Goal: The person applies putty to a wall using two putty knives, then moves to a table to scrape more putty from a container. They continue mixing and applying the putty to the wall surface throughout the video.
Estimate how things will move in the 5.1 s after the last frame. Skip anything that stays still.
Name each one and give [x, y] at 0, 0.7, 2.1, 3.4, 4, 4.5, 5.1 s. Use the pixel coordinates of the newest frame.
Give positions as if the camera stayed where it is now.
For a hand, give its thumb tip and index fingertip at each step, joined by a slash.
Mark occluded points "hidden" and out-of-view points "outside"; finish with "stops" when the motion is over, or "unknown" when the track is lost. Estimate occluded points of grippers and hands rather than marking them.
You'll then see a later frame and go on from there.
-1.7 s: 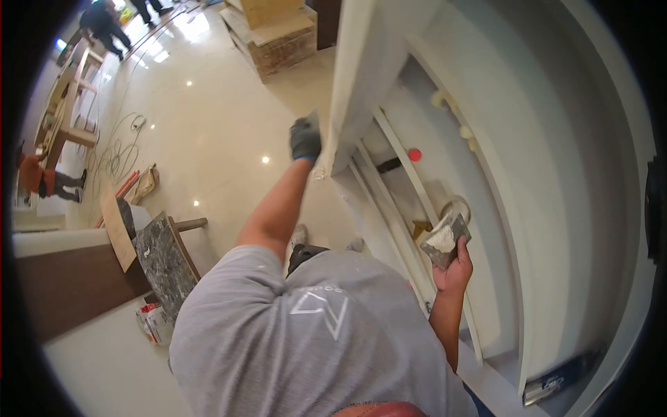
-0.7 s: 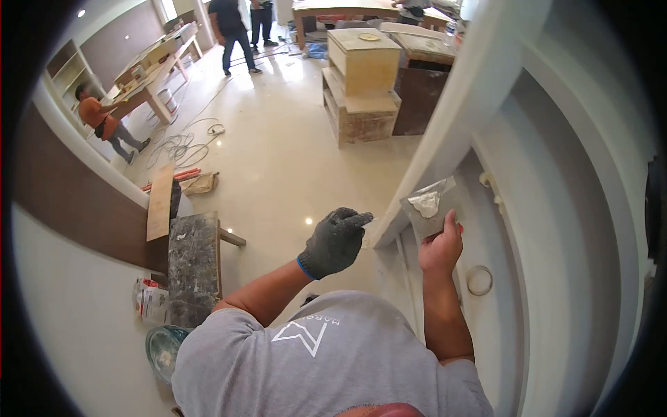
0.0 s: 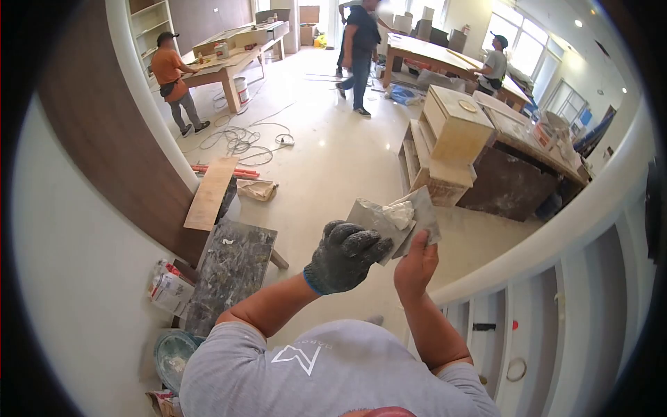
flat metal putty scraper: [377, 226] [342, 164] [348, 78] [373, 61] [356, 63] [364, 64] [376, 69]
flat metal scraper with white putty: [414, 221] [357, 169] [363, 101] [381, 64] [378, 54] [392, 64] [397, 67]
left hand: [364, 257]/[386, 246] [338, 147]/[338, 146] [343, 85]/[344, 77] [374, 55]/[374, 59] [358, 61]/[355, 61] [364, 60]/[361, 62] [378, 65]/[373, 68]
right hand: [423, 233]/[417, 213] [369, 154]/[358, 158] [373, 96]/[366, 95] [385, 60]/[379, 61] [383, 51]/[377, 52] [397, 61]/[391, 61] [401, 64]/[396, 64]

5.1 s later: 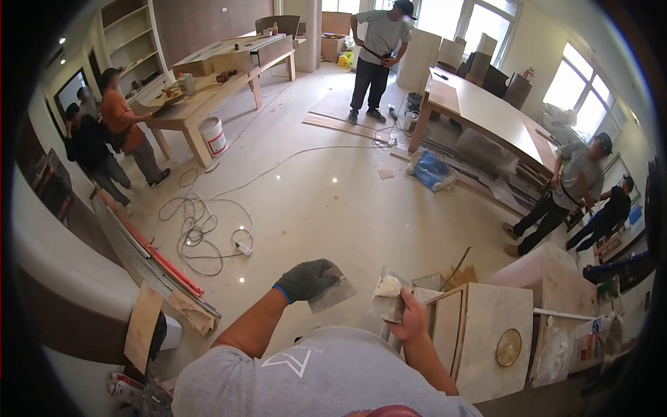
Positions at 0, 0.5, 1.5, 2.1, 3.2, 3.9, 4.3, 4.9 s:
flat metal putty scraper: [330, 291] [337, 292] [338, 289] [339, 288] [372, 244] [389, 251] [407, 254] [376, 242]
flat metal scraper with white putty: [390, 296] [395, 300] [399, 303] [397, 303] [424, 270] [445, 247] [439, 247] [406, 263]
left hand: [337, 280]/[330, 269] [343, 282]/[337, 269] [346, 279]/[339, 266] [345, 279]/[337, 267] [361, 254]/[360, 246] [372, 268]/[391, 257] [388, 275]/[413, 264] [356, 246]/[354, 227]
right hand: [406, 287]/[391, 283] [409, 294]/[396, 288] [414, 295]/[401, 290] [412, 296]/[398, 291] [442, 264]/[430, 255] [470, 251]/[460, 240] [447, 254]/[439, 241] [431, 257]/[415, 255]

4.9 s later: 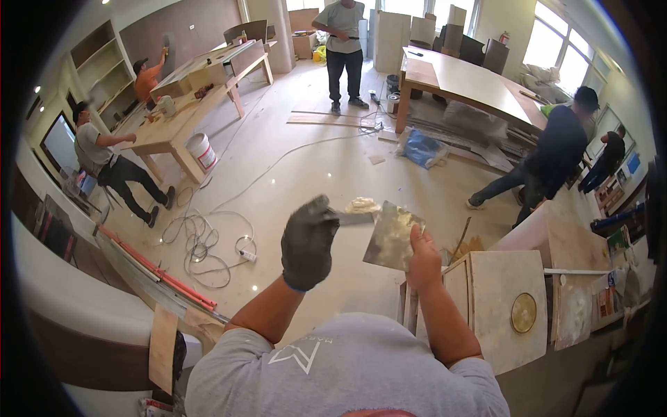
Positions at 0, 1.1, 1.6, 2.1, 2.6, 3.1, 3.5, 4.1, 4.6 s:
flat metal putty scraper: [352, 218] [395, 257] [412, 247] [416, 165] [289, 118] [196, 96] [225, 111] [283, 211] [326, 275]
flat metal scraper with white putty: [393, 237] [436, 232] [455, 276] [491, 313] [482, 282] [459, 257] [456, 264] [455, 260] [434, 247]
left hand: [333, 224]/[328, 206] [383, 262]/[394, 252] [402, 242]/[405, 237] [412, 157]/[406, 148] [192, 66]/[185, 52] [190, 76]/[184, 63] [220, 95]/[214, 86] [295, 301]/[293, 298] [324, 265]/[323, 264]
right hand: [417, 226]/[401, 227] [465, 228]/[452, 219] [477, 279]/[467, 269] [507, 311]/[497, 303] [499, 269]/[483, 267] [478, 246]/[463, 243] [474, 259]/[459, 254] [471, 255]/[459, 250] [453, 239]/[439, 236]

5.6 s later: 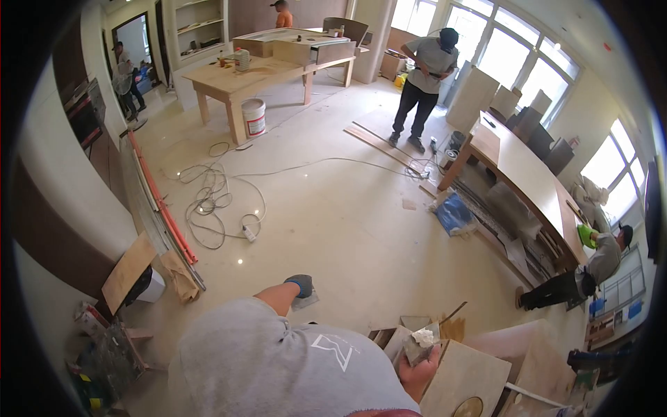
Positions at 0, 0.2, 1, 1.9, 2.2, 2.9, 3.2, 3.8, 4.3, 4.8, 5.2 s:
flat metal putty scraper: [304, 297] [299, 267] [359, 249] [361, 274] [388, 264] [413, 239] [376, 282] [357, 254] [378, 305] [415, 286] [422, 286]
flat metal scraper with white putty: [421, 344] [419, 341] [414, 313] [410, 299] [439, 276] [427, 268] [399, 285] [424, 286] [429, 294] [439, 319] [454, 326]
left hand: [307, 290]/[308, 286] [302, 266]/[298, 257] [353, 254]/[358, 248] [353, 281]/[361, 274] [370, 280]/[387, 273] [387, 245]/[403, 238] [382, 258]/[387, 246] [355, 256]/[356, 245] [370, 301]/[384, 297] [407, 284]/[413, 280] [411, 285]/[419, 284]
right hand: [440, 346]/[430, 336] [438, 343]/[427, 333] [434, 310]/[423, 301] [433, 297]/[421, 286] [446, 283]/[451, 276] [442, 274]/[435, 266] [421, 273]/[404, 270] [450, 282]/[436, 271] [454, 293]/[442, 281] [460, 328]/[453, 313] [473, 335]/[468, 320]

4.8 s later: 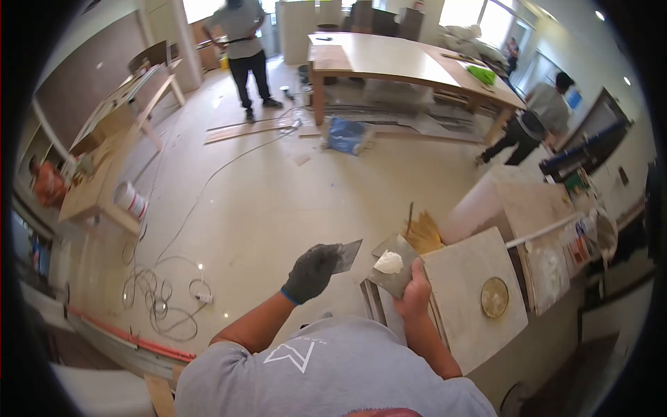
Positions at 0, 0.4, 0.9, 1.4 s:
flat metal putty scraper: [345, 256] [352, 249] [309, 252] [296, 256]
flat metal scraper with white putty: [393, 266] [413, 259] [375, 258] [357, 259]
left hand: [336, 261]/[339, 251] [342, 256]/[348, 248] [304, 260]/[308, 250] [290, 263]/[293, 256]
right hand: [420, 258]/[402, 249] [438, 255]/[422, 242] [394, 249]/[379, 244] [376, 248]/[358, 244]

